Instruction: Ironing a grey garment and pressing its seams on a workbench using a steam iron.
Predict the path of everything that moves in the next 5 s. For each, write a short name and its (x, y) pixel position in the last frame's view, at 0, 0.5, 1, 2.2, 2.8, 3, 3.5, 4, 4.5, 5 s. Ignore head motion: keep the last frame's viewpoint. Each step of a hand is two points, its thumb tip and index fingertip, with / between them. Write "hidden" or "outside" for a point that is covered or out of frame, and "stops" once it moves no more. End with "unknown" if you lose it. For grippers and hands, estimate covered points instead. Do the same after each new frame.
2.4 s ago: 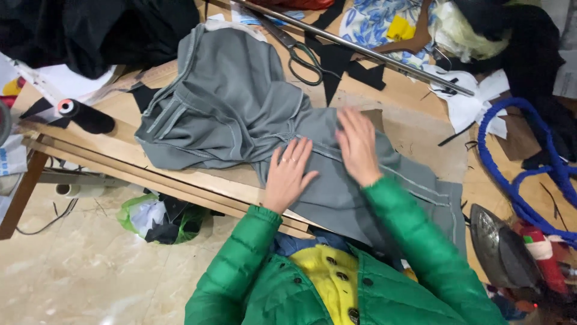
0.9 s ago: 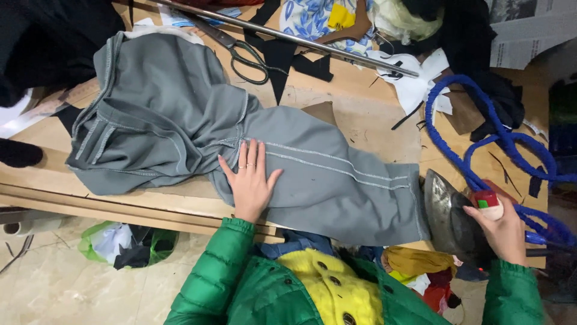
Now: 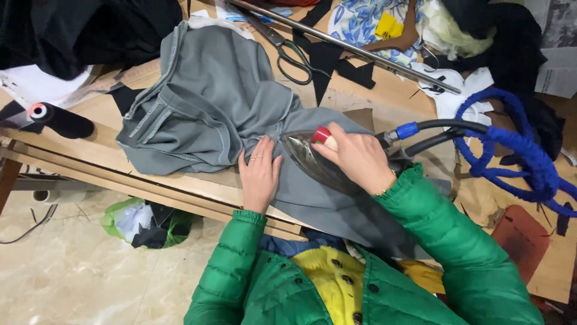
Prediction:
steam iron with red handle: (338, 161) (338, 161) (371, 175) (351, 165) (349, 167) (348, 168) (349, 168) (350, 168) (398, 185) (367, 171)
left hand: (282, 156)/(273, 141) (271, 154)/(266, 139) (307, 161)/(299, 141) (291, 160)/(271, 139) (284, 161)/(265, 141) (283, 161)/(264, 141) (282, 160)/(264, 140) (289, 162)/(275, 141) (312, 167)/(301, 142) (303, 163)/(284, 138)
right hand: (316, 149)/(333, 138) (315, 149)/(331, 134) (344, 165)/(360, 152) (322, 151)/(334, 134) (322, 151)/(334, 134) (322, 151)/(335, 133) (322, 151)/(335, 134) (323, 152)/(337, 135) (374, 180)/(387, 163) (343, 163)/(356, 145)

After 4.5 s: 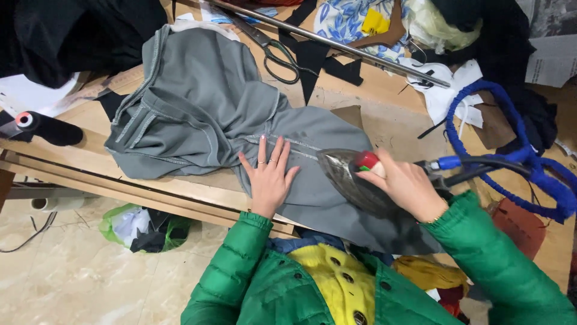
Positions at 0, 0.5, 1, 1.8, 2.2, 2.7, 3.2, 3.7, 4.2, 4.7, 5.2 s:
steam iron with red handle: (371, 181) (342, 168) (328, 163) (320, 158) (325, 164) (366, 181) (326, 159) (353, 176) (442, 227) (515, 238) (518, 240)
left hand: (300, 166)/(288, 142) (290, 163)/(271, 138) (282, 161)/(263, 140) (280, 161)/(261, 142) (281, 161)/(262, 141) (297, 166)/(284, 143) (286, 164)/(271, 143) (293, 164)/(280, 145) (322, 172)/(313, 148) (320, 132)/(318, 108) (307, 134)/(299, 130)
right hand: (359, 177)/(373, 159) (328, 162)/(341, 143) (308, 154)/(321, 134) (296, 154)/(309, 132) (306, 163)/(317, 142) (356, 175)/(366, 160) (305, 157)/(315, 136) (345, 181)/(343, 162) (441, 233)/(435, 213) (508, 235)/(520, 221) (389, 181)/(393, 154)

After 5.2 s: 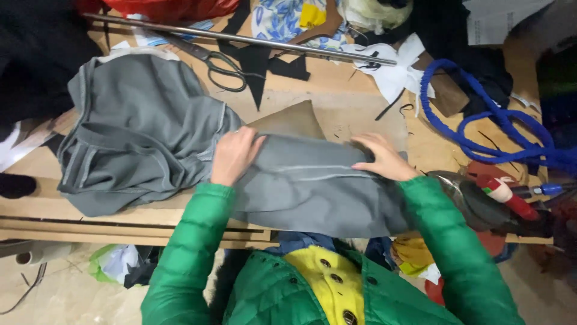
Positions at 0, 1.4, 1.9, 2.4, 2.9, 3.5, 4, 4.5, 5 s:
grey garment: (209, 149) (194, 152) stops
steam iron with red handle: (482, 200) (472, 199) (422, 194) (278, 166) (239, 165) (309, 171) (243, 168) (250, 167) (300, 169)
left hand: (262, 138)/(253, 135) (252, 180)/(230, 156) (255, 180)/(235, 157) (236, 177)/(219, 160) (217, 174)/(211, 156) (233, 170)/(222, 153) (213, 177)/(197, 160) (216, 179)/(202, 163) (247, 177)/(229, 159)
right hand: (354, 167)/(354, 140) (475, 198)/(496, 168) (427, 183)/(440, 153) (274, 167)/(275, 135) (223, 162)/(224, 132) (311, 166)/(313, 139) (230, 167)/(231, 138) (240, 167)/(241, 138) (300, 162)/(301, 137)

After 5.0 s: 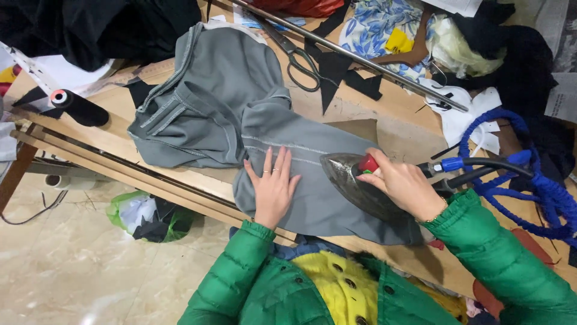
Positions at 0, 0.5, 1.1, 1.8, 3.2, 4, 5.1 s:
steam iron with red handle: (371, 184) (326, 164) (353, 179) (419, 242) (350, 169) (364, 183) (424, 214)
left hand: (300, 174)/(289, 152) (284, 164)/(275, 145) (268, 149)/(239, 134) (230, 131)/(222, 121) (295, 163)/(285, 143) (292, 168)/(283, 154) (339, 191)/(338, 168)
right hand: (361, 177)/(367, 153) (300, 162)/(307, 136) (348, 177)/(344, 153) (413, 231)/(422, 199) (318, 168)/(333, 155) (339, 180)/(354, 165) (409, 194)/(421, 186)

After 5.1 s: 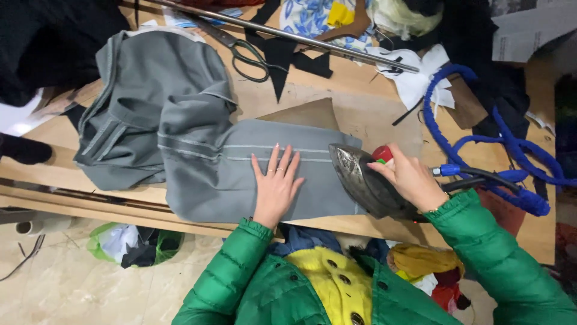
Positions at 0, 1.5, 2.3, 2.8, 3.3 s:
grey garment: (203, 135) (206, 138) (194, 125) (223, 137) (160, 150)
steam iron with red handle: (380, 181) (486, 224) stops
left hand: (305, 176)/(299, 154) (236, 219)/(245, 207) (165, 142)/(155, 133) (196, 196)/(192, 179) outside
right hand: (371, 164)/(383, 154) (360, 199)/(368, 179) (368, 107)/(369, 99) (468, 114)/(466, 93) (429, 149)/(423, 156)

